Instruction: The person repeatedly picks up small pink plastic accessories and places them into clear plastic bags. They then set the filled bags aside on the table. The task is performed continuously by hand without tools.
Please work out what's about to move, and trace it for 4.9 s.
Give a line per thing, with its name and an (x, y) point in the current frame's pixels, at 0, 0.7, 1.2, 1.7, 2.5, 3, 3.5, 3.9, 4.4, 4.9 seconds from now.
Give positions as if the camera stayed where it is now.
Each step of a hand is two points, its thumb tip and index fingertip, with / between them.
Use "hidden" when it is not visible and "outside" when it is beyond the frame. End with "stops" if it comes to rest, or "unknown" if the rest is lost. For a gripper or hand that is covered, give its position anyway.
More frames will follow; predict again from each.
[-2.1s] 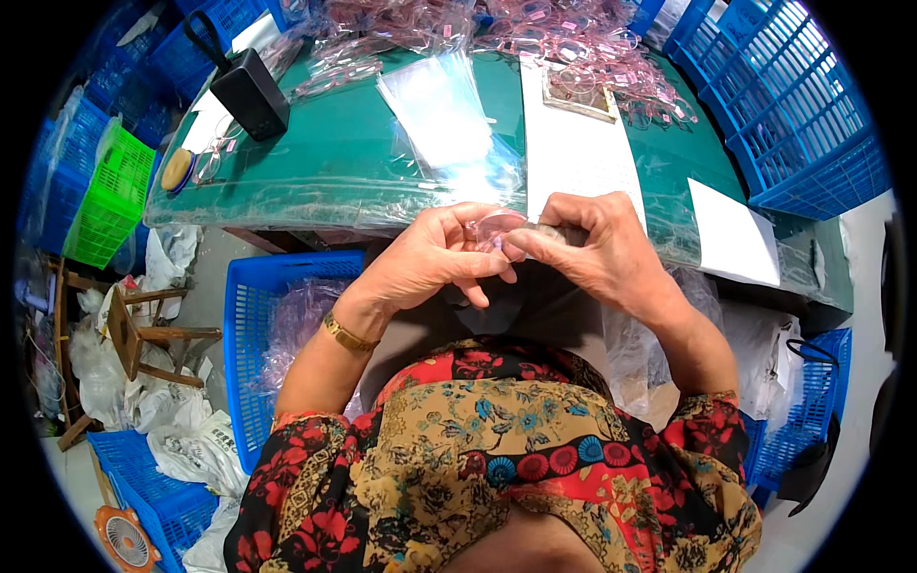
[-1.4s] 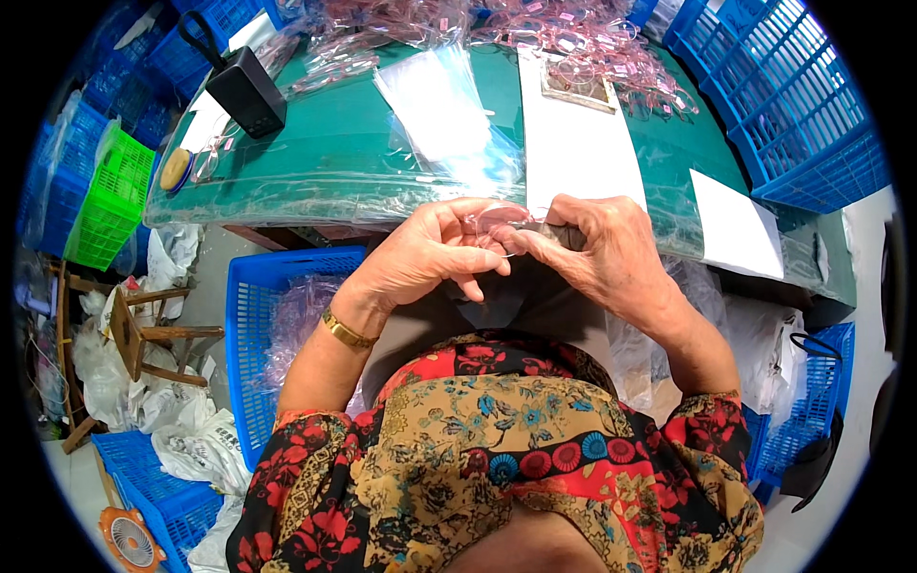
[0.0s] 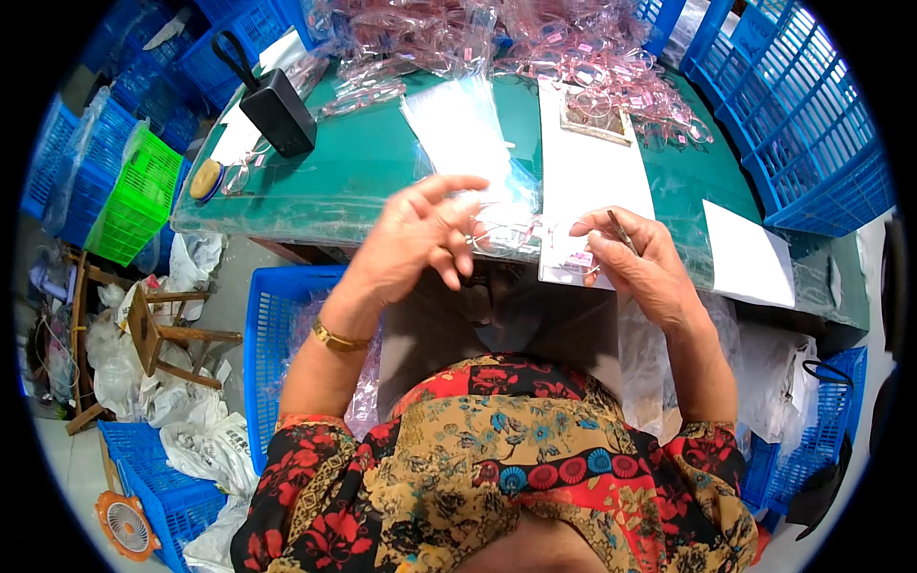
pink eyeglasses: (537, 244) (583, 202) (576, 201) (503, 168) (560, 192) (538, 195) (521, 200) (535, 197) (514, 206) (520, 215)
clear plastic bag: (458, 136) (453, 133) (446, 110) (448, 123) (431, 118) (436, 122) (449, 110) (521, 165) (518, 206) (528, 228)
small flat metal blade: (622, 232) (657, 206) (653, 207) (557, 176) (622, 266) (602, 277) (594, 267) (600, 261) (590, 272) (602, 282)
left hand: (470, 193)/(487, 194) (428, 137)/(414, 158) (419, 122)/(405, 158) (410, 109)/(391, 143) (409, 123)/(447, 139) (417, 127)/(463, 140) (451, 131)/(498, 139) (531, 188)/(554, 184) (533, 203)/(554, 199) (502, 188)/(503, 157)
right hand: (592, 238)/(573, 233) (631, 205)/(615, 202) (627, 206)/(612, 204) (550, 180)/(540, 164) (589, 241)/(602, 216) (568, 254)/(584, 227) (557, 250)/(574, 198) (565, 240)/(590, 187) (546, 266)/(585, 198) (566, 267)/(559, 222)

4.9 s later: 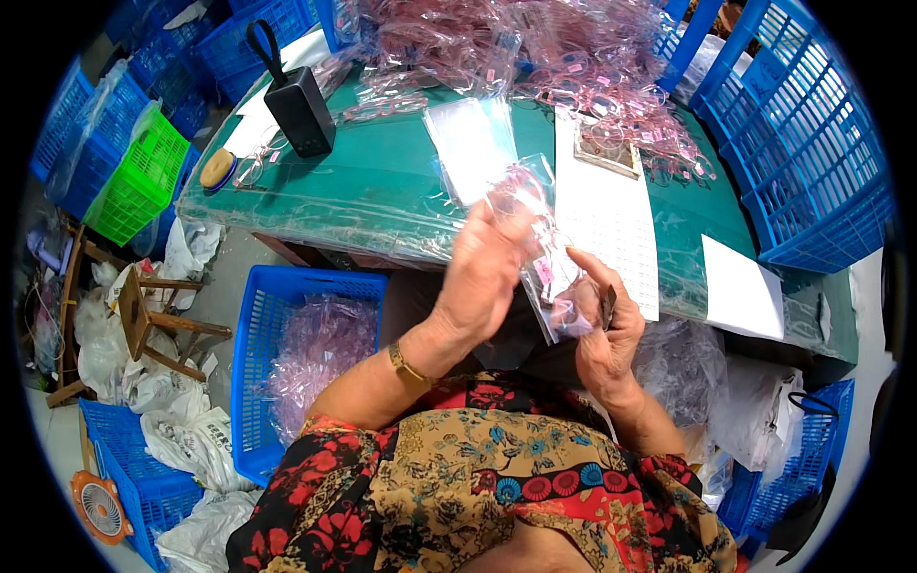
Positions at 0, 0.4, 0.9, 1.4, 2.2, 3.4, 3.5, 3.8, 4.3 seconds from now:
pink eyeglasses: (536, 238) (490, 263) hidden hidden hidden hidden hidden hidden hidden
clear plastic bag: (542, 251) (495, 275) hidden hidden hidden hidden hidden hidden hidden
pink eyeglasses: hidden hidden hidden hidden hidden (557, 205) (555, 205) (542, 220) (537, 221)
small flat metal blade: (608, 307) (566, 335) (603, 297) (660, 223) (641, 211) (635, 228) (630, 227) (583, 225) (580, 226)
left hand: (522, 210)/(524, 180) (457, 167)/(477, 175) (271, 263)/(275, 252) (447, 134)/(446, 130) (553, 99)/(549, 86) (554, 239)/(551, 189) (553, 241)/(551, 193) (542, 256)/(557, 208) (538, 260)/(564, 200)
right hand: (575, 291)/(572, 248) (534, 330)/(517, 288) (586, 302)/(564, 268) (640, 208)/(624, 209) (647, 209)/(654, 227) (610, 223)/(627, 246) (605, 224)/(622, 247) (554, 229)/(573, 231) (553, 226)/(582, 232)

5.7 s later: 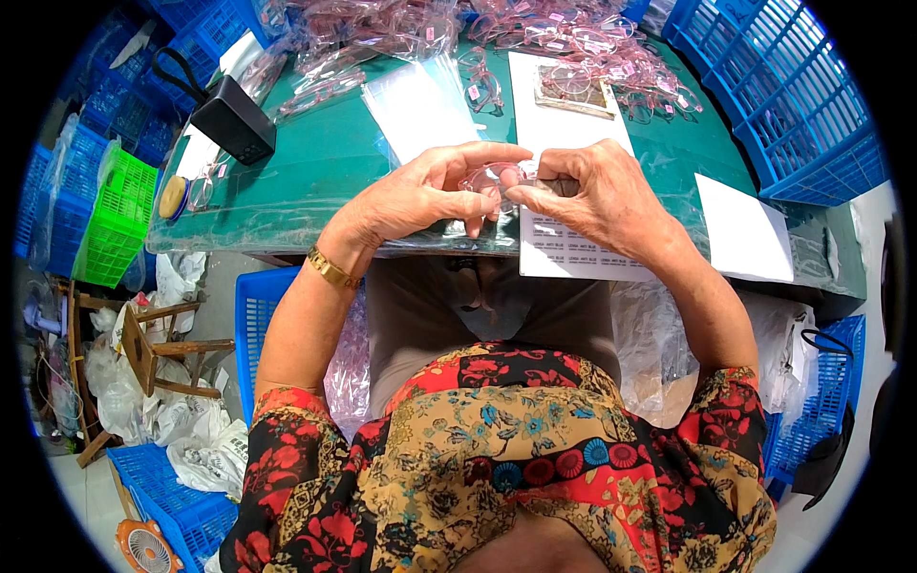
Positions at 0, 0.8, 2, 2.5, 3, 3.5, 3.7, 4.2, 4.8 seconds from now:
pink eyeglasses: (502, 180) (516, 173) (541, 180) (561, 191) (537, 201) (519, 204) (526, 212) (533, 204) (514, 196)
clear plastic bag: hidden hidden (423, 113) (419, 107) (319, 98) (342, 114) (383, 121) (393, 115) (396, 113)
small flat metal blade: (552, 188) (594, 158) (618, 193) (640, 209) (620, 216) (605, 227) (605, 235) (621, 268) (576, 278)
left hand: (501, 207)/(527, 158) (481, 188)/(510, 154) (395, 109)/(360, 136) (385, 116)/(372, 125) (325, 104)/(338, 125) (324, 108)/(337, 143) (348, 113)/(352, 149) (370, 124)/(384, 125) (377, 121)/(396, 128)
right hand: (521, 195)/(545, 188) (567, 165)/(561, 161) (589, 195)/(590, 199) (615, 205)/(610, 209) (595, 206)/(591, 211) (578, 220)/(575, 224) (579, 230)/(578, 235) (585, 254)/(593, 249) (550, 268)/(566, 250)

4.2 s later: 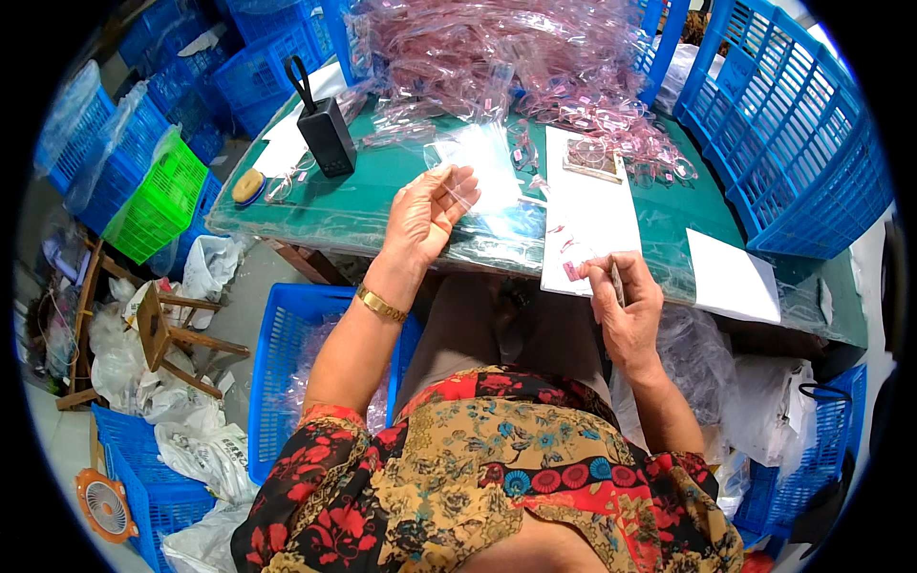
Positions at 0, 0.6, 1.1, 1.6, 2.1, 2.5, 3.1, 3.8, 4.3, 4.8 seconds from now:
pink eyeglasses: (556, 233) (542, 228) (538, 221) (529, 214) (520, 214) (532, 203) (530, 219) (496, 238) (435, 265) hidden
clear plastic bag: (461, 160) (463, 159) (456, 152) (450, 144) (470, 151) (519, 175) (530, 220) (502, 242) (441, 269) hidden
small flat metal blade: (618, 284) (584, 291) (586, 274) (584, 263) (586, 260) (590, 255) (576, 274) (576, 279) (526, 303) (598, 189)
left hand: (442, 164)/(451, 167) (449, 163)/(461, 171) (449, 157)/(460, 166) (443, 149)/(456, 160) (468, 155)/(487, 165) (507, 185)/(529, 190) (535, 215)/(554, 216) (439, 171)/(461, 174) (385, 179)/(404, 179) (314, 279)/(312, 274)
right hand: (591, 272)/(597, 270) (564, 286)/(577, 267) (566, 270)/(573, 248) (560, 263)/(568, 240) (558, 256)/(568, 241) (560, 243)/(579, 213) (556, 265)/(570, 204) (546, 269)/(534, 246) (508, 311)/(482, 276) (579, 181)/(568, 191)

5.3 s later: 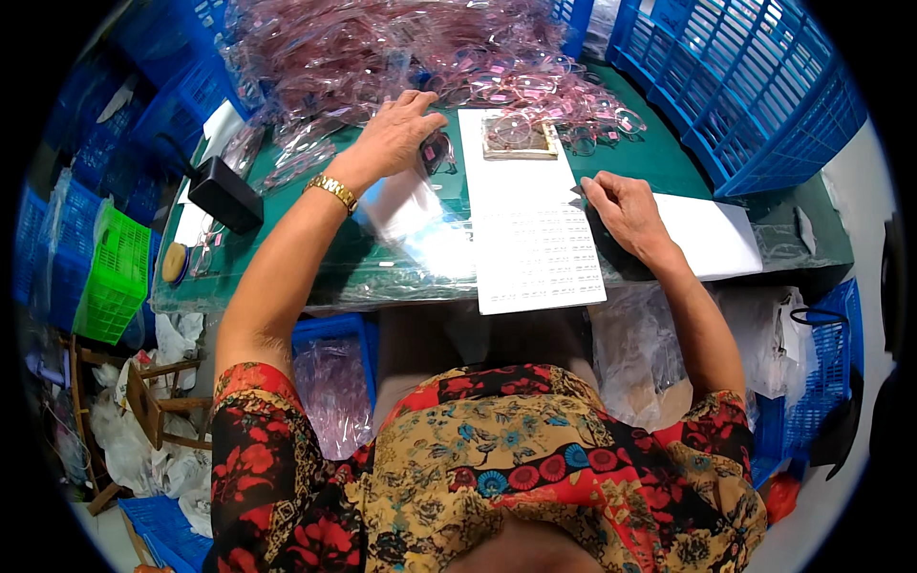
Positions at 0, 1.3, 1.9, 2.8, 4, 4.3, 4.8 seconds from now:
pink eyeglasses: (437, 148) (490, 263) (475, 256) (480, 258) (483, 248) (489, 252) (504, 210)
small flat metal blade: (580, 191) (595, 204) (499, 260) (515, 261) (549, 229) (545, 225) (576, 202)
left hand: (417, 134)/(438, 120) (467, 247)/(486, 256) (458, 234)/(493, 247) (457, 234)/(493, 242) (456, 257)/(478, 248) (428, 230)/(438, 216) (368, 194)/(340, 208)
right hand: (586, 183)/(599, 202) (582, 205)/(606, 210) (481, 265)/(508, 260) (484, 264)/(512, 264) (515, 234)/(513, 225) (517, 233)/(506, 232) (546, 203)/(538, 203)

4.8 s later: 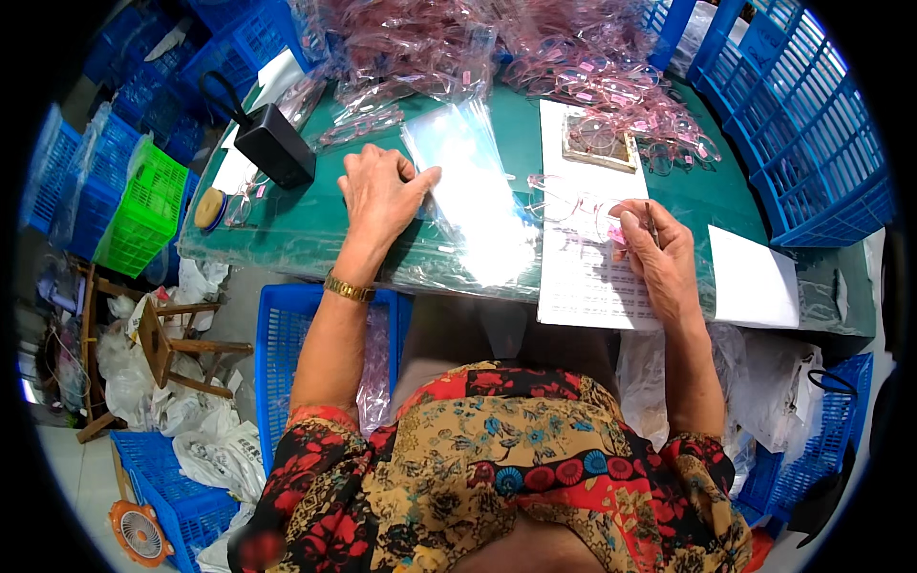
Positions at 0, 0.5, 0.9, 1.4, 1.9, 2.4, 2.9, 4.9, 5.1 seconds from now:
pink eyeglasses: (576, 215) (576, 217) (579, 216) (583, 237) (566, 233) (553, 221) (532, 237) hidden hidden
clear plastic bag: (453, 158) (421, 152) (410, 151) (420, 152) (446, 163) (529, 180) (532, 237) hidden hidden
small flat metal blade: (651, 223) (651, 228) (654, 233) (650, 303) (622, 318) (612, 292) (590, 298) (648, 216) (639, 216)
left hand: (432, 169)/(399, 178) (392, 145)/(392, 179) (381, 156)/(387, 176) (401, 169)/(424, 177) (433, 176)/(464, 187) (531, 208)/(553, 205) (544, 222)/(564, 219) (466, 161)/(455, 158) (571, 123)/(545, 100)
right hand: (622, 218)/(611, 215) (623, 219)/(612, 216) (626, 224)/(613, 219) (618, 285)/(622, 265) (590, 293)/(603, 267) (577, 271)/(604, 221) (556, 302)/(593, 230) (657, 208)/(653, 229) (651, 210)/(658, 228)

